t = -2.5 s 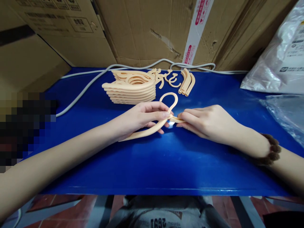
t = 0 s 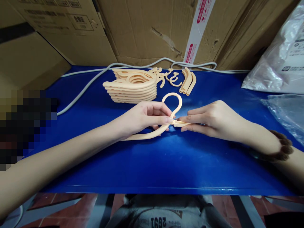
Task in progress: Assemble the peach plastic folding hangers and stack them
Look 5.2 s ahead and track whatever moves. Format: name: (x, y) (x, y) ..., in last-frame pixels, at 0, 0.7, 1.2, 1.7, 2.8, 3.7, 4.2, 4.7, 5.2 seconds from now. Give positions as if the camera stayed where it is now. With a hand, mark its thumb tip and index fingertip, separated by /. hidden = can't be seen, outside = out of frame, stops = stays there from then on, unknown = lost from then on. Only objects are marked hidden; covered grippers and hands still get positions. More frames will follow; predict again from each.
peach folding hanger: (171, 121) (171, 122) (171, 122) (170, 121) (172, 121) (175, 124) (172, 118) (177, 121) (179, 122)
left hand: (175, 120)/(173, 119) (175, 122)/(173, 122) (175, 121)/(172, 121) (174, 122)/(171, 121) (175, 122)/(175, 122) (172, 127)/(164, 126) (169, 123)/(162, 120) (173, 129)/(163, 126) (175, 132)/(164, 129)
right hand: (185, 129)/(176, 123) (184, 132)/(175, 128) (184, 133)/(176, 130) (183, 131)/(174, 128) (183, 130)/(179, 132) (183, 129)/(186, 117) (190, 113)/(186, 109) (187, 113)/(181, 107) (183, 115)/(179, 112)

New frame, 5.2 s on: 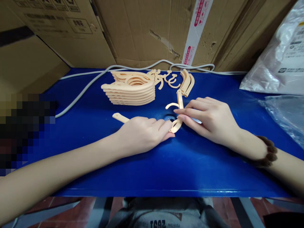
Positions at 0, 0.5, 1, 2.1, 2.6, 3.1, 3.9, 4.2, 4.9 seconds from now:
peach folding hanger: (177, 124) (186, 124) (189, 116) (187, 112) (189, 112) (192, 108) (192, 106) (192, 106) (190, 108)
small peach hanger end piece: hidden hidden hidden hidden (149, 74) (165, 19) (155, 117) (159, 119) (162, 123)
left hand: (173, 134)/(163, 130) (175, 140)/(178, 130) (169, 127)/(170, 123) (159, 68)/(145, 66) (162, 73)/(148, 75) outside/(180, 5) (163, 114)/(154, 123) (164, 118)/(158, 124) (170, 126)/(158, 124)
right hand: (181, 117)/(177, 114) (190, 109)/(184, 110) (191, 105)/(186, 103) (174, 125)/(179, 125) (175, 129)/(173, 123) (177, 126)/(177, 123) (177, 124)/(174, 118) (177, 124)/(176, 120) (176, 126)/(176, 121)

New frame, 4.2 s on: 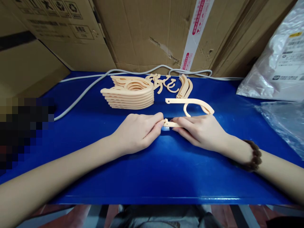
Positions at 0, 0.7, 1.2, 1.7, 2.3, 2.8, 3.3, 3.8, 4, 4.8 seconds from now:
peach folding hanger: (190, 111) (188, 113) (187, 113) (186, 116) (190, 111) (189, 112) (188, 114) (185, 119) (186, 119) (187, 114)
small peach hanger end piece: (157, 124) (160, 128) (160, 127) (159, 127) (158, 128) (159, 128) stops
left hand: (162, 122)/(156, 129) (168, 131)/(157, 129) (168, 130)/(152, 127) (168, 128)/(152, 128) (170, 133)/(152, 129) (167, 132)/(152, 128) (168, 130)/(153, 127) (169, 130)/(152, 130) (168, 131)/(154, 131) (165, 128)/(154, 130)
right hand: (175, 129)/(174, 124) (174, 131)/(174, 125) (175, 130)/(174, 126) (176, 130)/(175, 130) (177, 129)/(178, 125) (175, 131)/(177, 128) (176, 131)/(175, 129) (177, 137)/(175, 136) (177, 136)/(175, 136) (175, 131)/(169, 123)

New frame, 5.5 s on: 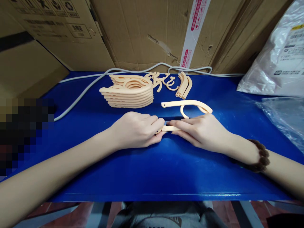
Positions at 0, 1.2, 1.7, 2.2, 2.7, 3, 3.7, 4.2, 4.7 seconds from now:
peach folding hanger: (187, 112) (181, 112) (178, 122) (176, 121) (179, 120) (178, 119) (179, 115) (178, 116) (179, 119)
small peach hanger end piece: (159, 131) (153, 126) (159, 140) (160, 116) (171, 123) (170, 119) (167, 114) (168, 117) (170, 123)
left hand: (164, 129)/(153, 131) (157, 123)/(151, 126) (157, 140)/(158, 140) (157, 135)/(163, 139) (157, 128)/(168, 131) (156, 125)/(165, 127) (163, 128)/(160, 121) (163, 129)/(159, 123) (163, 129)/(161, 124)
right hand: (175, 132)/(169, 124) (187, 108)/(184, 107) (184, 115)/(181, 115) (183, 116)/(180, 116) (187, 111)/(185, 112) (189, 111)/(188, 112) (188, 110)/(190, 109) (189, 107)/(191, 108) (188, 110)/(189, 110)

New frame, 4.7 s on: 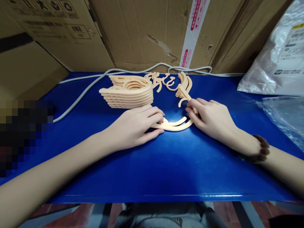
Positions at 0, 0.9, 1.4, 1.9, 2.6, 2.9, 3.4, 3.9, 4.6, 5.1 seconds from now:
peach folding hanger: (179, 119) (177, 119) (174, 123) (173, 126) (166, 134) (160, 128) stops
small peach hanger end piece: (171, 124) (169, 126) (168, 128) (166, 126) (170, 123) (167, 121) (164, 117) (166, 117) (167, 118) (168, 120)
small peach hanger end piece: hidden hidden hidden hidden hidden hidden hidden (163, 80) (164, 77) (212, 122)
left hand: (163, 129)/(162, 124) (163, 124)/(161, 123) (163, 125)/(164, 121) (162, 123)/(163, 116) (166, 128)/(170, 122) (163, 123)/(166, 122) (159, 119)/(159, 118) (159, 119)/(161, 119) (159, 119)/(162, 119) (160, 120)/(164, 122)
right hand: (189, 110)/(189, 110) (184, 114)/(186, 114) (179, 128)/(182, 126) (176, 135)/(181, 127) (171, 145)/(170, 145) (174, 134)/(177, 129) (177, 125)/(179, 119) (162, 79)/(165, 76) (168, 77)/(168, 76) (203, 86)/(201, 90)

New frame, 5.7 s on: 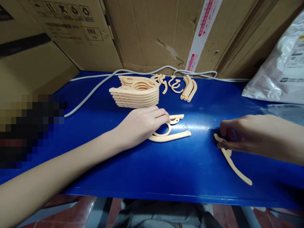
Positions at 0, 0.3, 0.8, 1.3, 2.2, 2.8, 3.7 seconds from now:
small peach hanger end piece: (231, 161) (217, 153) (199, 130) (202, 129) (198, 127) (198, 122) (194, 124)
left hand: (164, 121)/(168, 123) (164, 122)/(168, 122) (164, 123)/(169, 123) (164, 122)/(167, 123) (162, 120)/(165, 120) (175, 140)/(176, 129) (175, 134)/(172, 133)
right hand: (218, 139)/(230, 140) (207, 138)/(207, 138) (198, 127)/(193, 128) (201, 134)/(198, 130) (200, 129)/(196, 130) (194, 127)/(195, 123) (194, 127)/(185, 126)

